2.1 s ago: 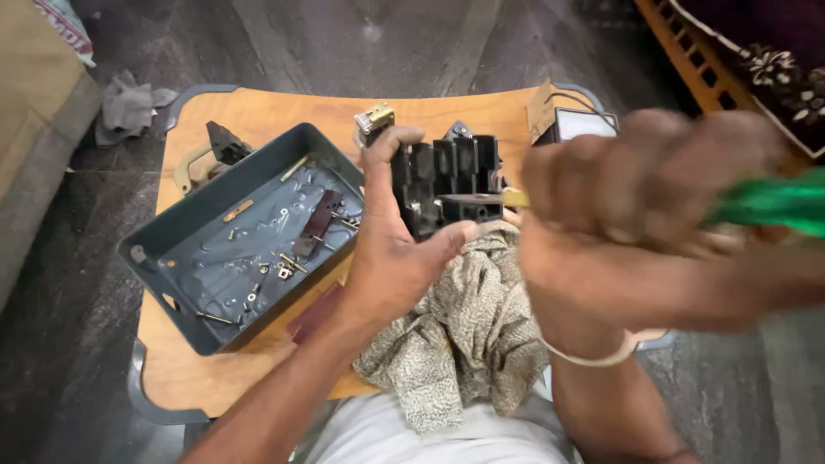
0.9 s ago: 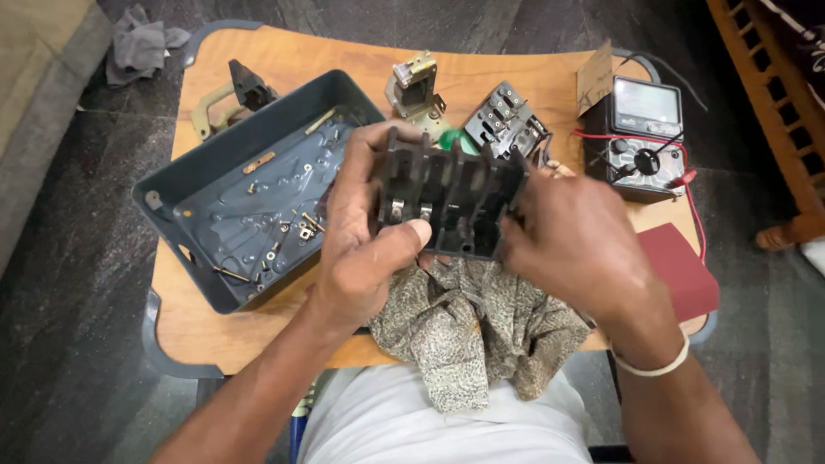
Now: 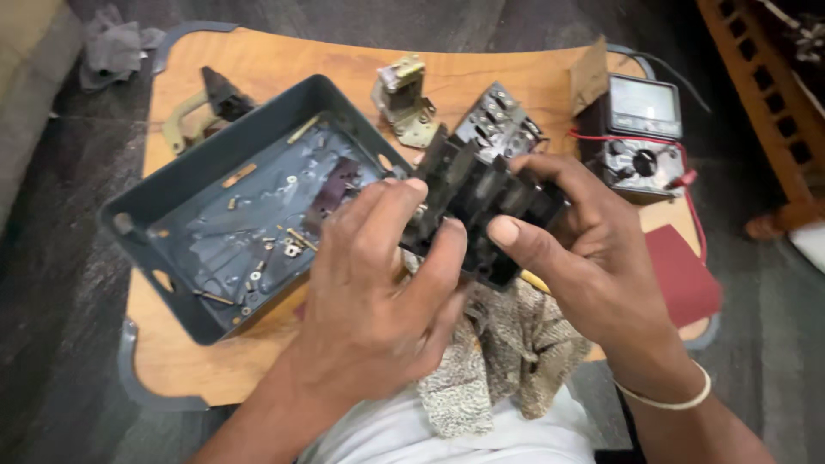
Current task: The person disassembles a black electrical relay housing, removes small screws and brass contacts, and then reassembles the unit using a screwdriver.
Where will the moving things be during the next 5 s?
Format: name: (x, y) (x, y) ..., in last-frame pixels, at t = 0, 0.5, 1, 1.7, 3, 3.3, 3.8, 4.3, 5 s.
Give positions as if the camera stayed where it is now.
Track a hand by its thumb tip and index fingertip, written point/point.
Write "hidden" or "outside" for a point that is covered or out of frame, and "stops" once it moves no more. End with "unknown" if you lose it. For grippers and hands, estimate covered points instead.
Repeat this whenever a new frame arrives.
black relay housing: (483, 213) (494, 250) (136, 154) (92, 156) (88, 160) (86, 161) (82, 163) (120, 180) (82, 205)
left hand: (454, 275)/(461, 224) (438, 275)/(436, 235) (241, 234)/(193, 192) (126, 209)/(145, 181) (130, 211)/(141, 174) (126, 213)/(139, 177) (120, 212)/(138, 177) (152, 219)/(146, 172) (131, 244)/(118, 201)
right hand: (500, 228)/(508, 174) (502, 237)/(511, 209) (370, 137)/(376, 138) (323, 145)/(315, 134) (315, 147)/(307, 139) (315, 147)/(310, 140) (314, 162)/(317, 145) (316, 171)/(314, 148) (279, 212)/(263, 206)

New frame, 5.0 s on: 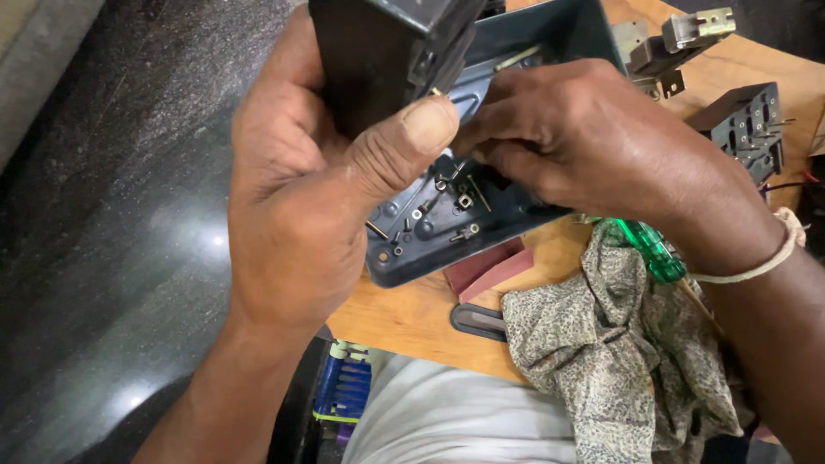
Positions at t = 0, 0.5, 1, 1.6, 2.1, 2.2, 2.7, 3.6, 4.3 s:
black relay housing: (387, 58) (403, 67) (389, 85) (370, 79) (368, 78) (366, 77) (367, 74) (363, 78) (361, 69)
left hand: (431, 140)/(414, 71) (433, 147)/(420, 64) (431, 145)/(421, 72) (422, 145)/(417, 80) (422, 138)/(415, 78) (422, 135)/(413, 76) (417, 129)/(405, 79) (413, 132)/(399, 87) (407, 132)/(396, 81)
right hand: (484, 152)/(468, 137) (476, 158)/(475, 129) (464, 183)/(453, 147) (423, 228)/(401, 210) (428, 226)/(416, 200) (426, 217)/(413, 190) (422, 232)/(404, 219) (440, 206)/(418, 196) (429, 233)/(419, 213)

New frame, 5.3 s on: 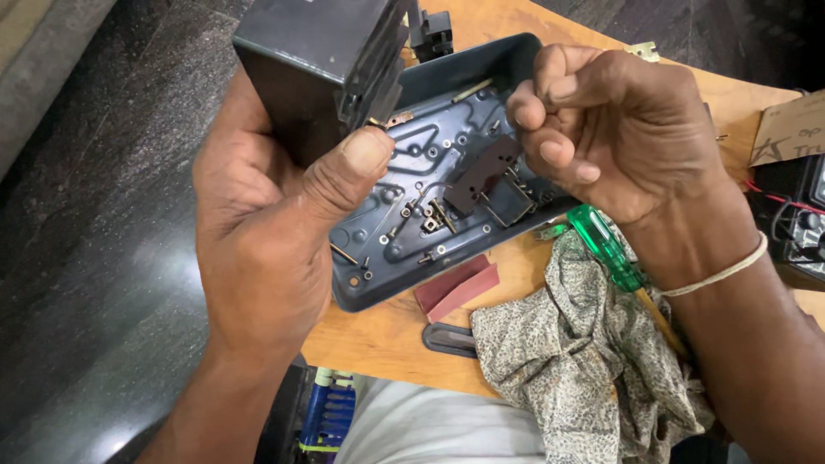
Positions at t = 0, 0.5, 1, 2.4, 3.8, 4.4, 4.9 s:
black relay housing: (329, 71) (328, 79) (335, 84) (331, 101) (325, 100) (327, 71) (321, 65)
left hand: (374, 148)/(354, 87) (371, 153)/(351, 87) (376, 158)/(351, 98) (382, 160)/(356, 94) (374, 157)/(352, 104) (372, 151)/(344, 80) (370, 140)/(345, 75)
right hand: (583, 81)/(567, 100) (493, 118)/(476, 122) (443, 175)/(435, 159) (401, 222)/(402, 183) (395, 224)/(392, 192) (384, 227)/(389, 204) (385, 216)/(388, 188)

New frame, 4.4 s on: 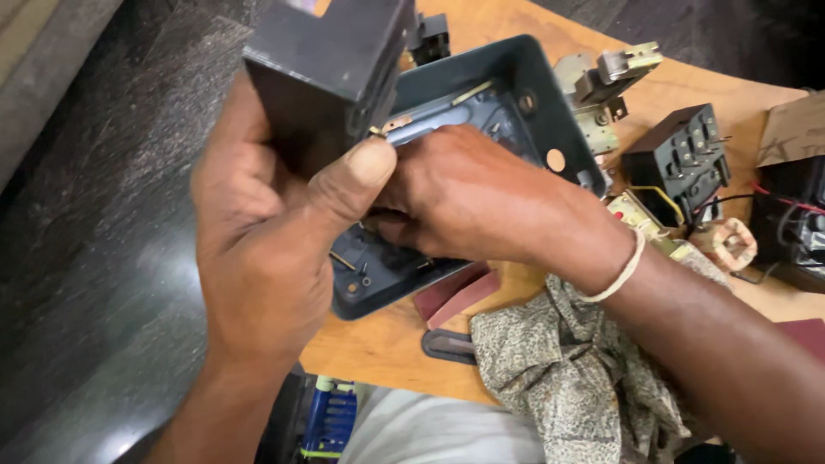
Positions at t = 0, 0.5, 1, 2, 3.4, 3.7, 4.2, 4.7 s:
black relay housing: (333, 77) (326, 72) (277, 55) (622, 317) (690, 344) (690, 344) hidden hidden
small silver washer: hidden hidden hidden hidden (653, 255) (708, 284) (735, 313) hidden
left hand: (378, 157)/(349, 85) (376, 146)/(350, 80) (346, 137)/(324, 82) (562, 351)/(583, 311) (647, 262)/(667, 253) (684, 285)/(711, 266) (729, 323)/(738, 301) (672, 304)/(718, 276)
right hand: (389, 230)/(394, 207) (390, 219)/(393, 192) (387, 233)/(389, 216) (708, 251)/(707, 240) (694, 233)/(663, 258) (750, 208)/(703, 218) (766, 217)/(761, 209) (794, 216)/(705, 162)

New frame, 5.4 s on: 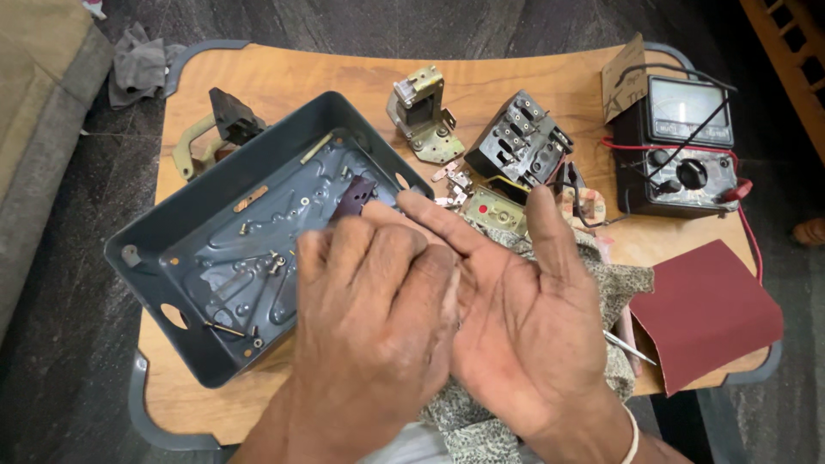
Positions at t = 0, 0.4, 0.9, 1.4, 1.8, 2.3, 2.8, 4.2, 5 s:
small brass screw: hidden hidden hidden hidden hidden (436, 258) (459, 248) (498, 241) (496, 247)
small dark washer: (465, 318) (460, 321) (453, 327) (453, 342) (453, 341) hidden hidden hidden (467, 318)
left hand: (453, 293)/(446, 258) (442, 292)/(444, 259) (452, 286)/(438, 269) (440, 269)/(426, 259) (435, 256)/(417, 257) (417, 259)/(412, 252) (418, 274)/(412, 262) (454, 337)/(468, 305) (457, 331)/(465, 308)
right hand: (553, 191)/(398, 203) (555, 190)/(402, 208) (558, 202)/(408, 222) (478, 239)/(417, 247) (457, 260)/(423, 250) (462, 256)/(445, 268) (487, 246)/(456, 254) (519, 239)/(484, 261) (516, 249)/(485, 272)

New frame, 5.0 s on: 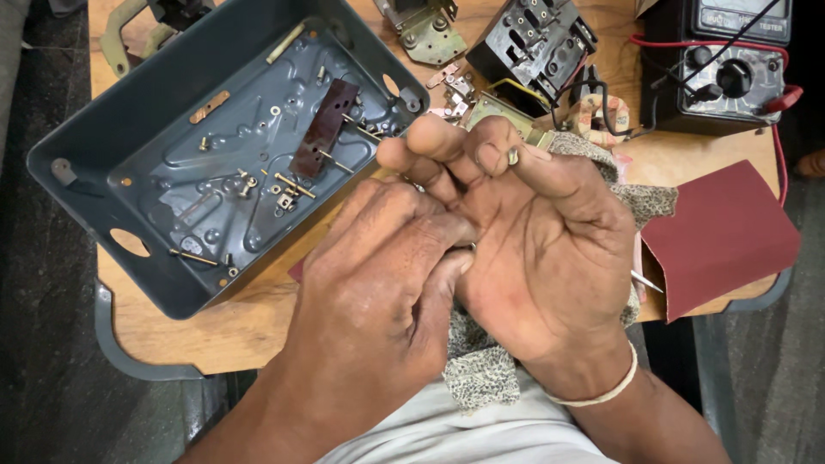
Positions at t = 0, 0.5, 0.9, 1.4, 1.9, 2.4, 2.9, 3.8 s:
small brass screw: (513, 156) (516, 160) (501, 153) (444, 224) (434, 223) (428, 222) (431, 228) (430, 234)
left hand: (458, 262)/(470, 234) (459, 273)/(455, 256) (439, 244)/(439, 227) (407, 226)/(403, 211) (408, 229)/(406, 215) (412, 234)/(404, 219) (413, 239)/(403, 227) (415, 256)/(405, 235)
right hand: (539, 158)/(497, 188) (540, 160)/(501, 192) (542, 154)/(500, 191) (471, 231)/(457, 228) (456, 235)/(448, 227) (449, 240)/(444, 222) (448, 238)/(439, 221) (448, 236)/(431, 220)

